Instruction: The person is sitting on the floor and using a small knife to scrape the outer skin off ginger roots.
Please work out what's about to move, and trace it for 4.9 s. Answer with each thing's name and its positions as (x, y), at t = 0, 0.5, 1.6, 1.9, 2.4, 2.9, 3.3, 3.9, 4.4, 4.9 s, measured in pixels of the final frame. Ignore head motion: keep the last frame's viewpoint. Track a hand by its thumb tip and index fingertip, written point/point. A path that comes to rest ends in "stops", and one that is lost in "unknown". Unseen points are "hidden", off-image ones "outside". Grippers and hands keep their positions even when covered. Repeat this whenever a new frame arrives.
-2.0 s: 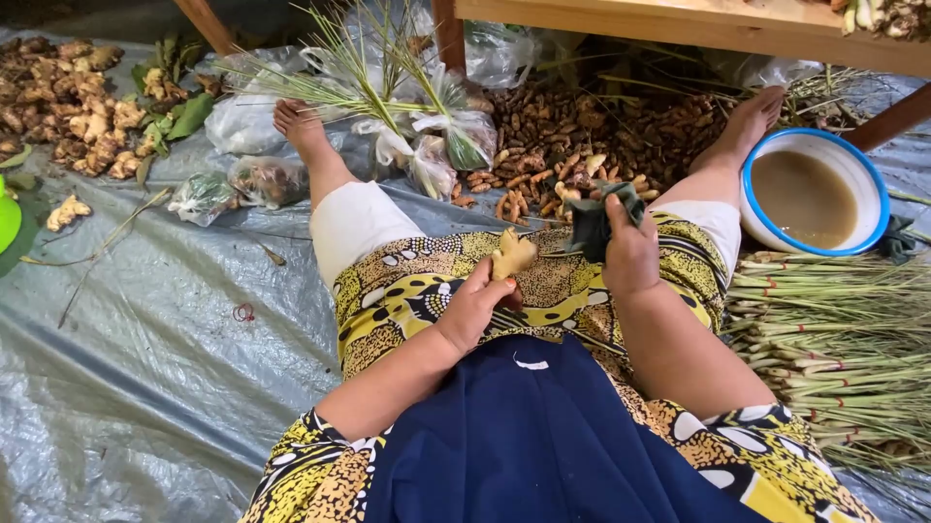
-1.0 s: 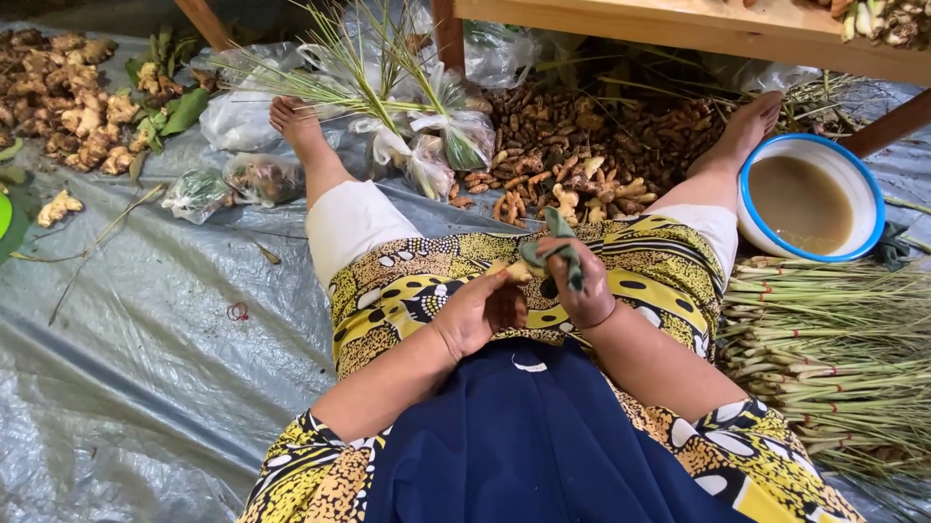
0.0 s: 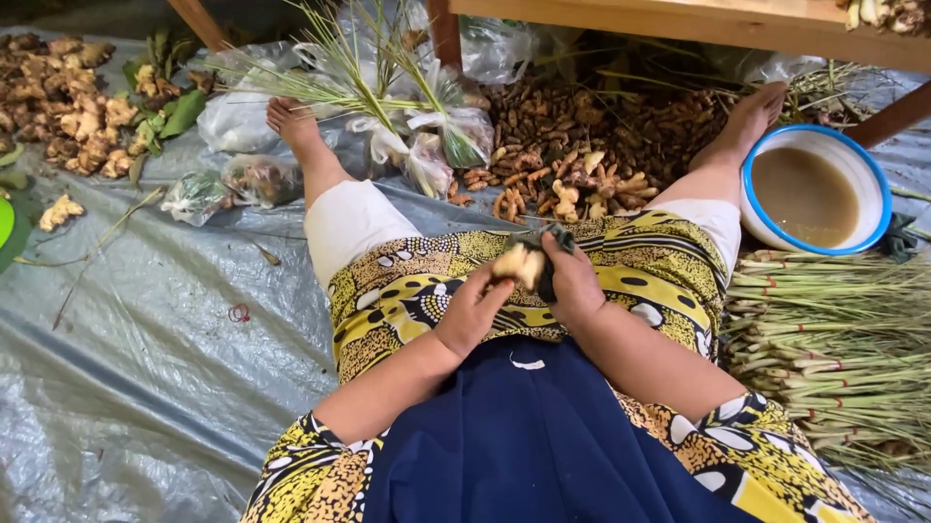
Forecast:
pale knobby ginger root: (519, 264) (496, 264) (517, 296) (521, 304) (519, 287) (509, 289) (525, 294) (504, 285) stops
dark green scrubbing cloth: (554, 256) (547, 233) (518, 281) (538, 269) (547, 253) (528, 271) (543, 264) (526, 270) (538, 268) (531, 257)
left hand: (514, 282)/(518, 269) (509, 272)/(517, 268) (533, 324)/(522, 325) (515, 279)/(534, 296) (526, 297)/(520, 290) (521, 297)/(513, 289) (535, 312)/(526, 287) (516, 289)/(515, 276) (531, 310)/(538, 299) (517, 280)/(519, 276)
right hand: (546, 229)/(538, 241) (551, 239)/(546, 220) (519, 309)/(515, 266) (529, 278)/(524, 261) (530, 254)/(530, 246) (529, 272)/(513, 241) (532, 252)/(530, 254) (522, 269)/(519, 261) (527, 269)/(527, 278) (529, 266)/(524, 251)

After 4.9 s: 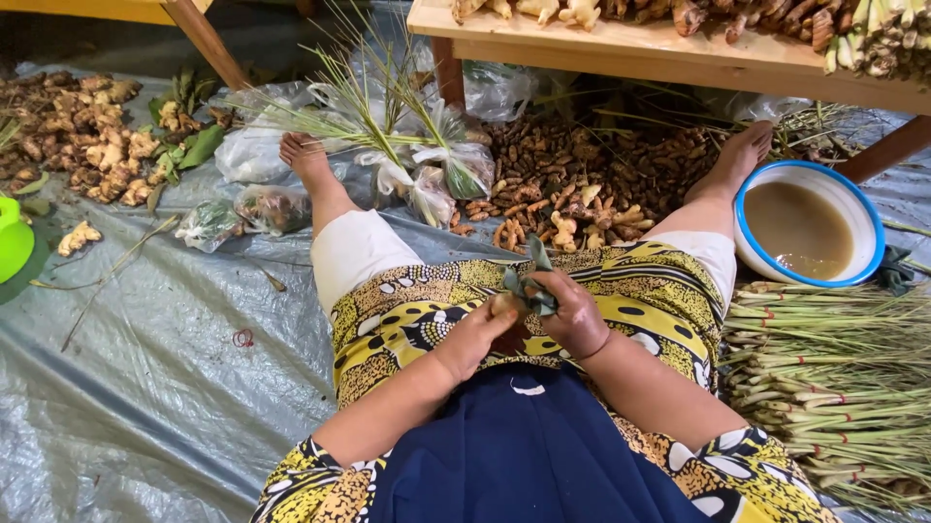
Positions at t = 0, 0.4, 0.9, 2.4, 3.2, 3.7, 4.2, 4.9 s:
pale knobby ginger root: (505, 305) (524, 308) (512, 304) hidden (520, 314) (517, 317) (510, 316) (507, 281)
dark green scrubbing cloth: (529, 283) (568, 270) (537, 281) (532, 295) (540, 284) (532, 290) (528, 300) (550, 291)
left hand: (515, 306)/(517, 302) (532, 324)/(521, 319) (532, 304)/(517, 274) (503, 302)/(517, 299) (523, 322)/(524, 320) (525, 325)/(525, 323) (523, 324)/(527, 320) (506, 308)/(491, 268)
right hand: (528, 293)/(522, 277) (572, 247)/(567, 242) (530, 282)/(532, 268) (527, 292)/(519, 277) (536, 285)/(528, 262) (529, 296)/(521, 271) (523, 311)/(515, 281) (538, 286)/(535, 274)

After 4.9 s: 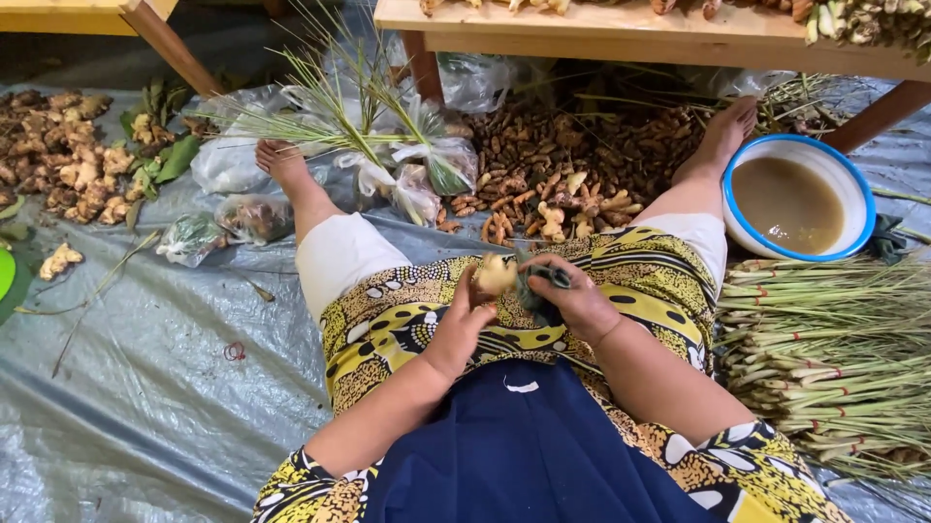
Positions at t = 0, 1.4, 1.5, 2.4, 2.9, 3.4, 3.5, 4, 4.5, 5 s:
pale knobby ginger root: (495, 275) hidden hidden (515, 306) (499, 301) (519, 296) (513, 296) (505, 296) (512, 300) (522, 303)
dark green scrubbing cloth: (538, 283) (498, 312) (506, 310) (530, 284) (515, 287) (548, 268) (554, 259) (534, 289) (556, 270) (556, 271)
left hand: (495, 302)/(478, 263) (505, 350)/(517, 327) (506, 341)/(514, 319) (503, 309)/(509, 306) (501, 306)/(499, 292) (505, 309)/(507, 293) (502, 307)/(501, 293) (495, 306)/(496, 291) (499, 314)/(498, 294) (505, 316)/(503, 295)
right hand: (526, 278)/(522, 266) (492, 326)/(485, 296) (500, 313)/(492, 291) (514, 290)/(506, 274) (499, 297)/(497, 268) (527, 260)/(531, 254) (551, 244)/(543, 247) (518, 285)/(508, 268) (551, 249)/(544, 247) (551, 253)/(549, 255)

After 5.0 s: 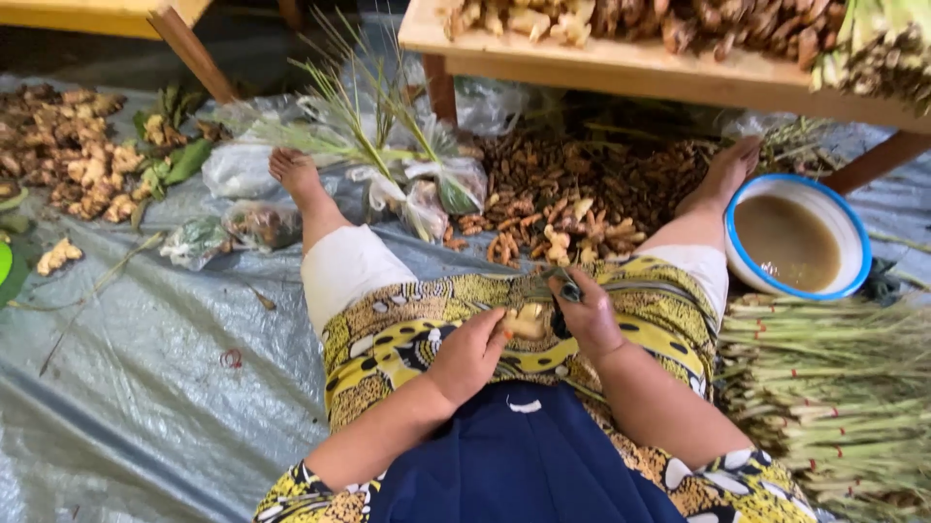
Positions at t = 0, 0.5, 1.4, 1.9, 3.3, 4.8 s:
pale knobby ginger root: (525, 321) (518, 311) (577, 56) outside hidden hidden
dark green scrubbing cloth: (560, 291) (545, 300) (607, 62) outside (652, 268) (535, 320)
branched yellow ginger root: (557, 244) (557, 244) (557, 244) (557, 244) (557, 244) (495, 300)
left hand: (508, 333)/(507, 312) (503, 323)/(511, 303) (480, 299)/(494, 301) (473, 300)/(488, 301) (476, 297)/(487, 297) (481, 303)/(487, 299)
right hand: (555, 273)/(553, 275) (531, 317)/(535, 290) (581, 73)/(590, 59) outside (648, 243)/(655, 243) (518, 299)/(507, 293)

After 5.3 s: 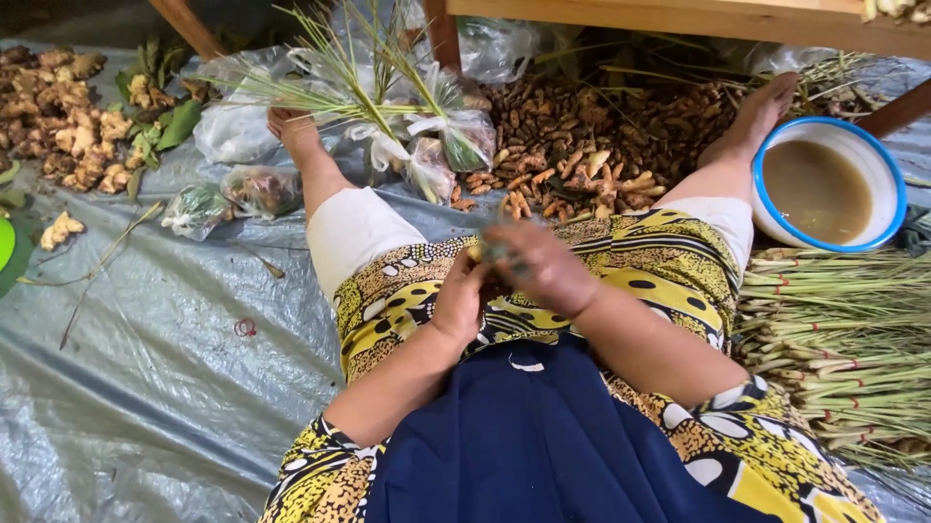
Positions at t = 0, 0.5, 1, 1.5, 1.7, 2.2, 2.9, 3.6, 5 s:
dark green scrubbing cloth: (500, 254) (533, 248) (530, 262) (541, 271) (532, 259) (511, 280) (502, 291) (533, 270) (569, 249)
branched yellow ginger root: (476, 254) (519, 284) (512, 282) (519, 286) (505, 278) hidden hidden (503, 279) (525, 290)
left hand: (495, 259)/(490, 254) (527, 299)/(522, 287) (526, 290)/(519, 277) (525, 292)/(527, 254) (520, 291)/(511, 252) (521, 283)/(515, 277) (527, 305)/(516, 283) (520, 303)/(511, 281) (524, 309)/(524, 278)
right hand: (489, 258)/(479, 230) (517, 231)/(518, 243) (510, 257)/(512, 240) (539, 232)/(529, 249) (518, 242)/(522, 243) (504, 280)/(493, 255) (491, 292)/(487, 268) (531, 283)/(512, 258) (563, 226)/(559, 220)

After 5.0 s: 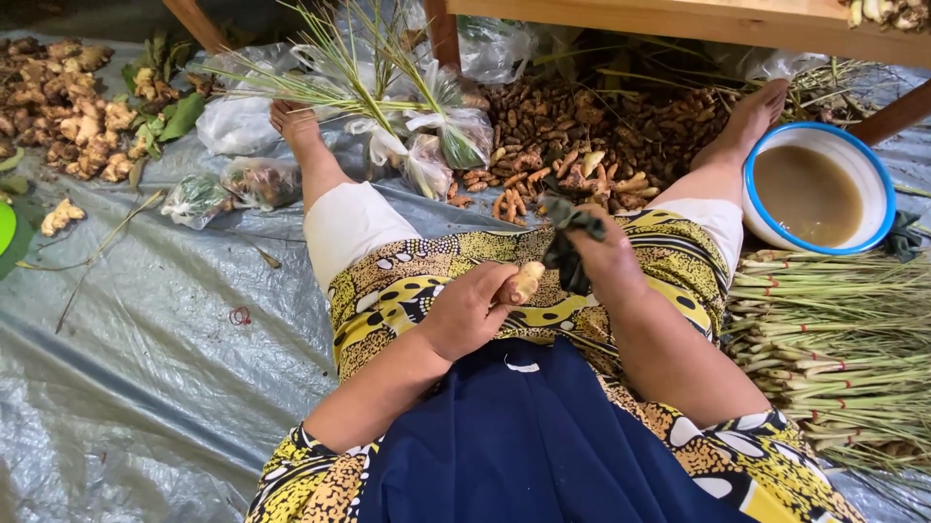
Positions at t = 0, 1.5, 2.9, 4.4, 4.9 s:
dark green scrubbing cloth: (569, 243) (541, 253) (519, 274) (542, 258) (540, 230)
branched yellow ginger root: (524, 282) (502, 261) hidden (535, 275) (512, 268)
left hand: (522, 300)/(523, 268) (503, 273)/(500, 261) (520, 291)/(510, 281) (520, 299)/(526, 258) (522, 288)/(524, 282)
right hand: (563, 219)/(559, 213) (528, 263)/(531, 254) (508, 262)/(505, 260) (536, 241)/(535, 256) (530, 244)/(522, 231)

